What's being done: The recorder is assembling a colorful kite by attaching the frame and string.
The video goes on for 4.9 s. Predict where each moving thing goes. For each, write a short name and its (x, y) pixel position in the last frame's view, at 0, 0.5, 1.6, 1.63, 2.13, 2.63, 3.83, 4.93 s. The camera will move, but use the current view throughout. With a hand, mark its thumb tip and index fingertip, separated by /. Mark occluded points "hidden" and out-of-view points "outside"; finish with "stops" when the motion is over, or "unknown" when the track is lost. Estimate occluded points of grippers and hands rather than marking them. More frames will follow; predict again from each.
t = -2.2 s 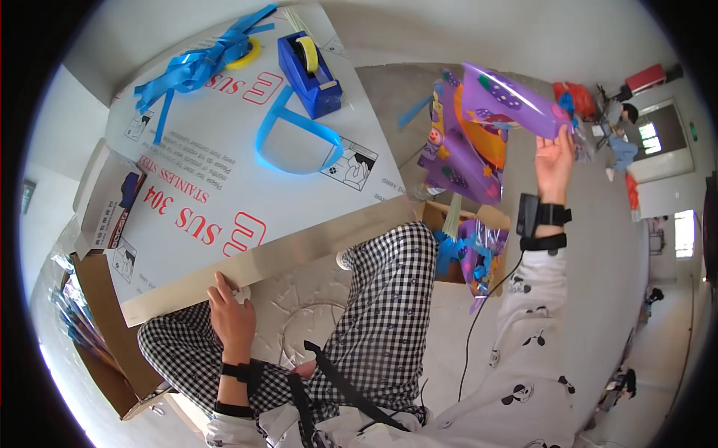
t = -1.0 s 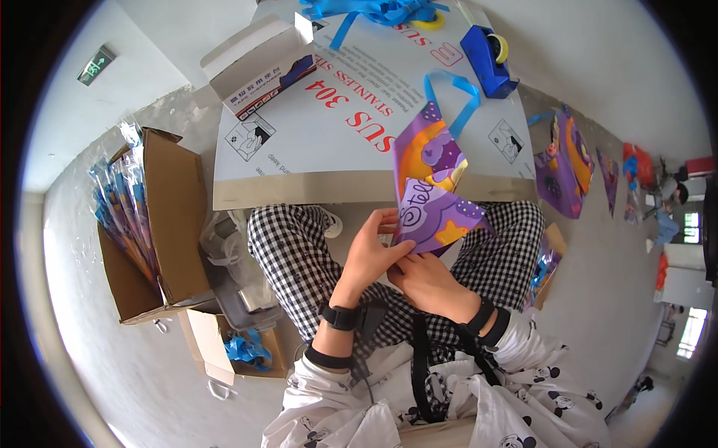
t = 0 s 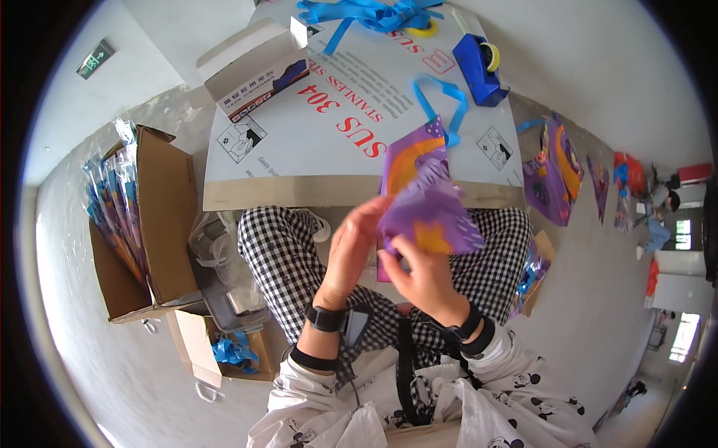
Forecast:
purple cartoon kite sheet: (424, 196) (436, 149) (398, 148) (397, 149) (398, 151) (399, 149) (392, 149) (389, 148)
left hand: (352, 218)/(382, 198) (364, 210)/(395, 210) (360, 242)/(364, 240) (361, 241)/(365, 239) (380, 234)/(377, 226) (398, 246)/(397, 246) (390, 233)/(393, 229) (390, 230)/(393, 228)
right hand: (386, 252)/(390, 238) (536, 184)/(532, 178) (407, 221)/(406, 223) (401, 229)/(398, 230) (387, 243)/(388, 249) (397, 224)/(399, 236) (402, 232)/(396, 220) (401, 228)/(398, 221)

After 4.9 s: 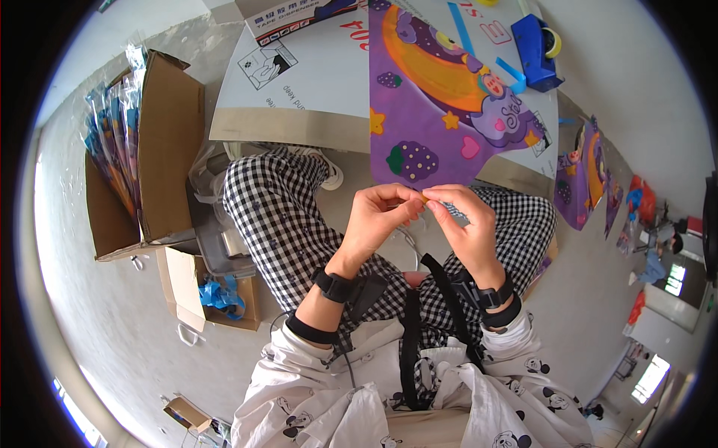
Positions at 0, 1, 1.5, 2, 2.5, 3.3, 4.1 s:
purple cartoon kite sheet: (438, 103) (439, 103) (439, 103) (447, 101) (483, 122) (428, 109) (471, 110)
left hand: (418, 201)/(421, 199) (415, 198)/(417, 202) (418, 200)/(417, 202) (409, 211)/(405, 210) (219, 180)/(231, 163) (176, 128)/(180, 127) (393, 242)/(380, 200)
right hand: (432, 202)/(430, 193) (431, 208)/(426, 195) (424, 202)/(426, 193) (461, 172)/(455, 175) (639, 171)/(630, 158) (578, 167)/(571, 165) (598, 32)/(593, 27)

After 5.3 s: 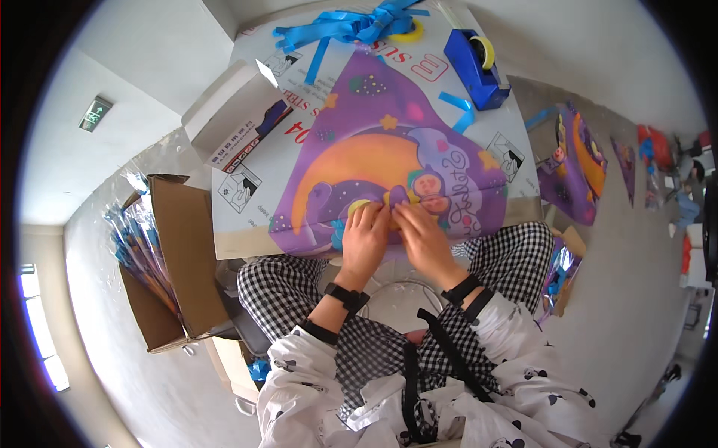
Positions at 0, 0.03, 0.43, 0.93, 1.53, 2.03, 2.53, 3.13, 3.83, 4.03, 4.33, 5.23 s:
purple cartoon kite sheet: (387, 168) (389, 170) (392, 170) (394, 173) (392, 172) (389, 174) (384, 168) (392, 170) (402, 161) (386, 167) (393, 168) (393, 163)
left hand: (384, 226)/(386, 206) (385, 226)/(387, 207) (392, 234)/(389, 210) (392, 239)/(388, 208) (369, 239)/(363, 210) (302, 231)/(278, 214) (377, 228)/(371, 195) (316, 221)/(299, 198) (307, 218)/(289, 196) (312, 230)/(291, 200) (323, 218)/(303, 196) (252, 245)/(250, 242)
right hand: (407, 227)/(404, 206) (405, 232)/(401, 211) (399, 237)/(396, 213) (410, 243)/(405, 221) (419, 234)/(431, 208) (480, 214)/(502, 195) (434, 210)/(438, 184) (464, 200)/(481, 177) (374, 224)/(383, 192) (403, 221)/(430, 188) (461, 215)/(487, 184) (533, 266)/(544, 243)

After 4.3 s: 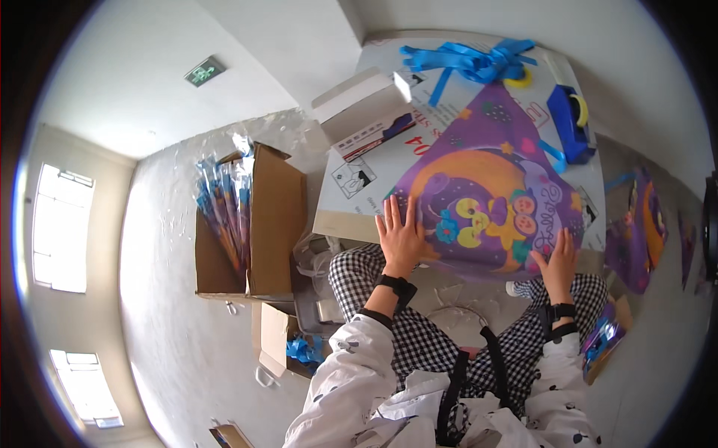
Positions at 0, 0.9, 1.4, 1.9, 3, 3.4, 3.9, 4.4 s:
thin white kite rod: hidden hidden (317, 231) (245, 290) (551, 269) (549, 276) (552, 281) (494, 299)
left hand: (419, 223)/(408, 199) (339, 231)/(337, 228) (315, 221)/(315, 220) (181, 310)/(178, 317) (376, 136)/(377, 132) (380, 136)/(379, 132) (370, 118)/(364, 118) (427, 241)/(438, 240)
right hand: (535, 252)/(563, 230) (584, 313)/(598, 294) (581, 313)/(591, 296) (493, 331)/(516, 297) (563, 349)/(560, 347) (561, 351)/(558, 350) (562, 348)/(559, 347) (548, 356)/(546, 348)

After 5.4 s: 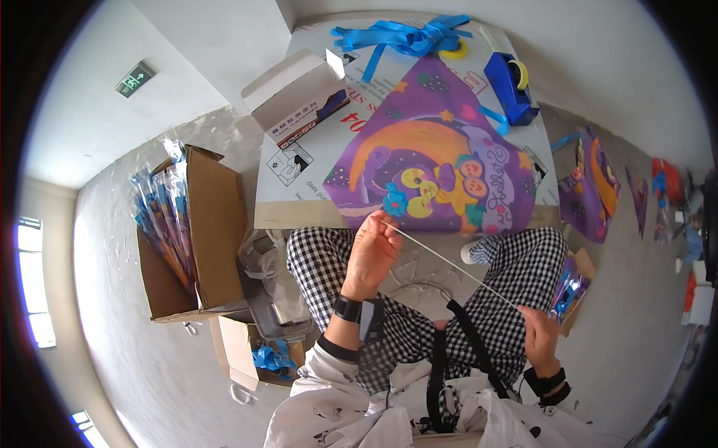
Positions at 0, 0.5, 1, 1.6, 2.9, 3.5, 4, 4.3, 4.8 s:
purple cartoon kite sheet: (435, 159) (435, 159) (435, 159) (435, 159) (435, 159) (435, 159) (420, 163) (433, 169) (434, 175)
thin white kite rod: (454, 267) (438, 244) (396, 183) (403, 184) (401, 182) (438, 181) (490, 114) (515, 146) (515, 146)
left hand: (370, 217)/(379, 214) (410, 228)/(411, 225) (363, 201)/(362, 193) (356, 204)/(355, 185) (355, 201)/(355, 184) (343, 204)/(318, 186) (350, 241)/(351, 241) (328, 243)/(328, 241) (355, 247)/(360, 250)
right hand: (527, 314)/(522, 306) (510, 290)/(510, 284) (459, 186)/(459, 186) (463, 183)/(464, 180) (422, 183)/(423, 180) (484, 195)/(485, 193) (514, 135)/(515, 127) (516, 190)/(529, 174) (498, 233)/(496, 232)

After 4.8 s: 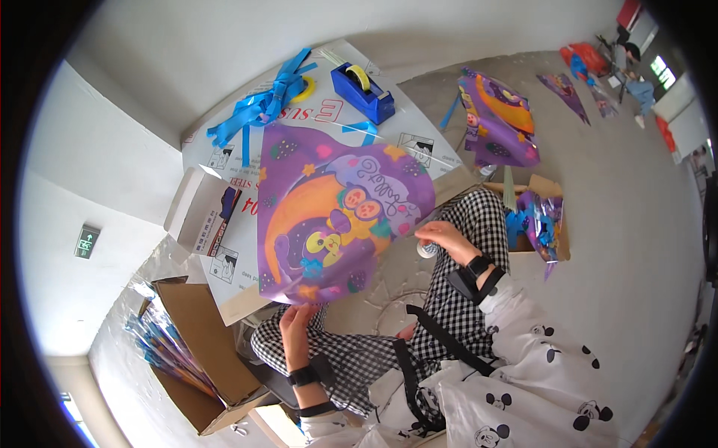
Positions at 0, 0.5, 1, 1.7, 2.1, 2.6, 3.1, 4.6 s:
purple cartoon kite sheet: (331, 213) (344, 215) (386, 208) (475, 173) (475, 173) (377, 186) (332, 209) (297, 197)
left hand: (303, 304)/(309, 303) (291, 308)/(294, 301) (284, 297)/(291, 295) (488, 245)/(492, 217) (501, 239)/(508, 229) (322, 320)/(325, 318) (312, 300)/(311, 294) (278, 205)/(262, 185)
right hand: (420, 224)/(421, 223) (410, 213)/(406, 215) (432, 224)/(427, 215) (519, 278)/(525, 278) (512, 257)/(516, 254) (432, 220)/(428, 218) (420, 248)/(419, 248) (376, 170)/(378, 155)

